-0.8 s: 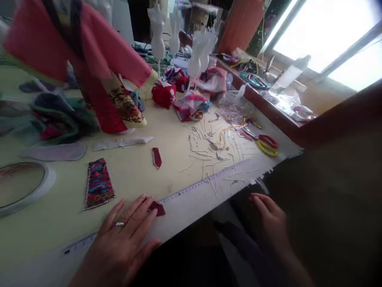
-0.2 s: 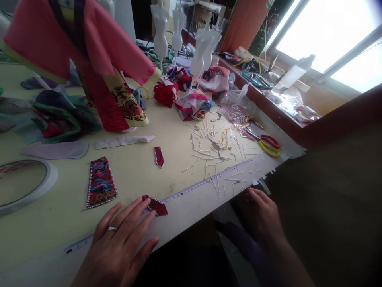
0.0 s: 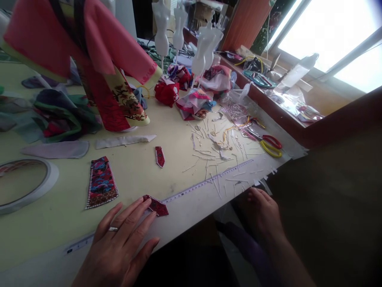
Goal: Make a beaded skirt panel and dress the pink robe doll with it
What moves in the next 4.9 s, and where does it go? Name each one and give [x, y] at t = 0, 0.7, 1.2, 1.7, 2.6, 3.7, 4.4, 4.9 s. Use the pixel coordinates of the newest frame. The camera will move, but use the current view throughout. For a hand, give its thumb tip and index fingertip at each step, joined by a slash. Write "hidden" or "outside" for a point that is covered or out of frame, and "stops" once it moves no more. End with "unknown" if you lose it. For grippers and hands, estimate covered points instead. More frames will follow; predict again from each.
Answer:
left hand: [150, 234]/[159, 215] [151, 236]/[159, 216] [151, 235]/[160, 216] [150, 232]/[156, 217] [146, 243]/[153, 224] [150, 245]/[158, 223] stops
right hand: [250, 188]/[250, 189] [250, 185]/[251, 188] [250, 185]/[252, 188] [248, 190]/[247, 193] [175, 215]/[168, 223] [172, 212]/[168, 221] stops

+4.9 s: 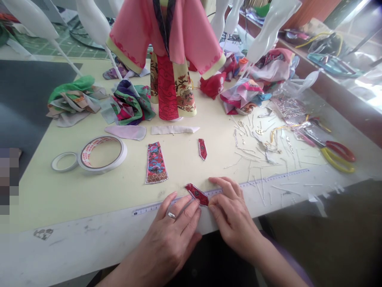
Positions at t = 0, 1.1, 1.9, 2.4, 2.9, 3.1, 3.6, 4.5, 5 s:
left hand: [196, 228]/[204, 212] [204, 236]/[206, 206] stops
right hand: [216, 204]/[211, 211] [215, 203]/[212, 209] [215, 204]/[211, 209] [217, 203]/[212, 209] [221, 206]/[216, 209] [219, 209]/[212, 207] [218, 210]/[212, 210] [220, 209]/[210, 208] [223, 212]/[212, 209]

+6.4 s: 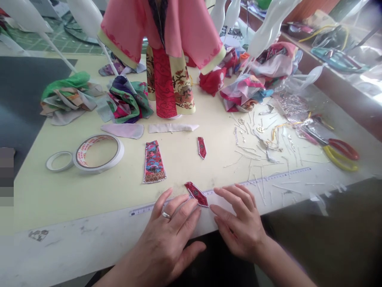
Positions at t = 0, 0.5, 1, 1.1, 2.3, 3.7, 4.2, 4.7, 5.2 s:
left hand: [200, 237]/[202, 212] [190, 220]/[201, 205] [194, 215]/[205, 202] [192, 215]/[205, 203] [193, 218]/[201, 199] [187, 217]/[196, 200] [188, 219]/[195, 204] stops
right hand: [221, 215]/[212, 209] [231, 214]/[221, 210] [239, 230]/[229, 229] [239, 230]/[229, 229] [241, 233]/[232, 228] [294, 231]/[290, 225] [298, 219]/[297, 214] [303, 218]/[301, 211] [344, 205]/[338, 200]

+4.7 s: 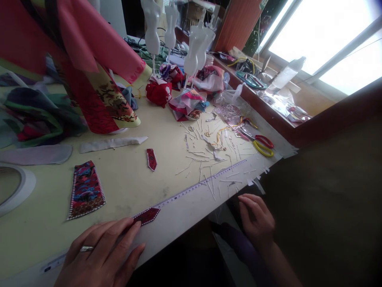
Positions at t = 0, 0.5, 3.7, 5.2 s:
right hand: [242, 203]/[239, 198] [265, 184]/[263, 182] [265, 171]/[261, 170] [265, 171]/[264, 173]

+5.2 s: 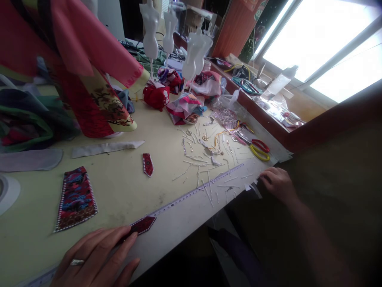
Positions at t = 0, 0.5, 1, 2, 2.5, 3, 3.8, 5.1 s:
tiny piece of white tape: [259, 179] [230, 200] [155, 254] [151, 262] [151, 263] [151, 265] [150, 263] [161, 240]
right hand: [262, 176]/[261, 178] [250, 187]/[250, 187] [171, 248]/[158, 256] [169, 257]/[155, 262] [168, 256]/[159, 256] [151, 263]/[161, 271] [149, 260]/[160, 267] [164, 241]/[172, 251]

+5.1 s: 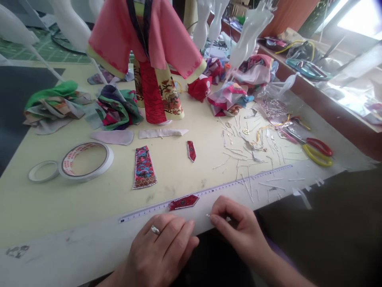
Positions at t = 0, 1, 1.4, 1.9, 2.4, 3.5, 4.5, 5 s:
tiny piece of white tape: [208, 215] [196, 197] hidden hidden hidden hidden hidden hidden
left hand: [191, 235]/[193, 226] [191, 223]/[195, 205] [193, 223]/[194, 206] [193, 221]/[195, 206] [193, 223]/[195, 206] [196, 224]/[197, 205] [201, 231]/[197, 204] [200, 233]/[196, 204]
right hand: [212, 217]/[218, 227] [204, 195]/[199, 201] [201, 195]/[198, 202] [201, 195]/[198, 201] [201, 194]/[198, 201] [200, 193]/[197, 201] [202, 194]/[196, 201] [207, 194]/[202, 198]

